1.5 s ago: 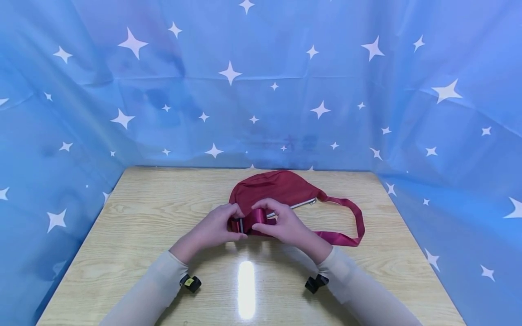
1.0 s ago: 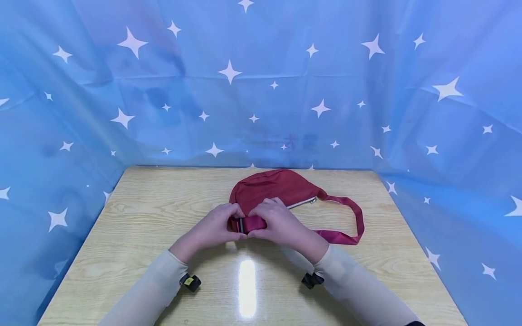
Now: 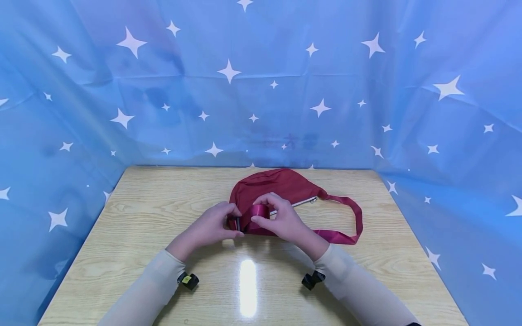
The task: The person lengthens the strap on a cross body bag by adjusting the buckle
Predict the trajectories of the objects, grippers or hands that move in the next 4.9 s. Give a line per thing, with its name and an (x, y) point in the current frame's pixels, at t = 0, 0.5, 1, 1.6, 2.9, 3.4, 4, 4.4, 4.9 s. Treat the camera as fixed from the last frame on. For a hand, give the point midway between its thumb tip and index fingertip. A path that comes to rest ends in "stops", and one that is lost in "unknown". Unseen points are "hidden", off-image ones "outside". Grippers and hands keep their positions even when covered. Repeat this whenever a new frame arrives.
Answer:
right hand: (259, 213) (266, 215) (284, 230) (276, 228) (266, 225) (265, 224) (287, 223) (272, 224) (261, 222)

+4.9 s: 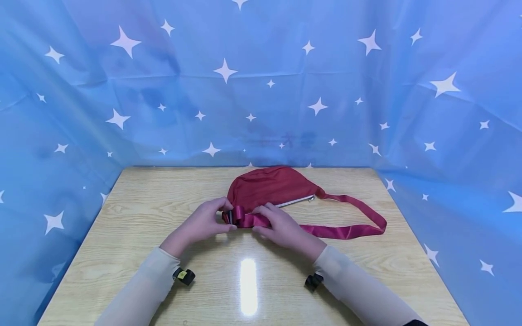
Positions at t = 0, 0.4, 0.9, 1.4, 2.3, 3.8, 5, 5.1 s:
left hand: (240, 221) (240, 221) (239, 220) (239, 220) (242, 220) (237, 215) (224, 214) (223, 215)
right hand: (259, 222) (267, 221) (280, 221) (288, 219) (271, 219) (251, 215) (266, 217) (266, 217)

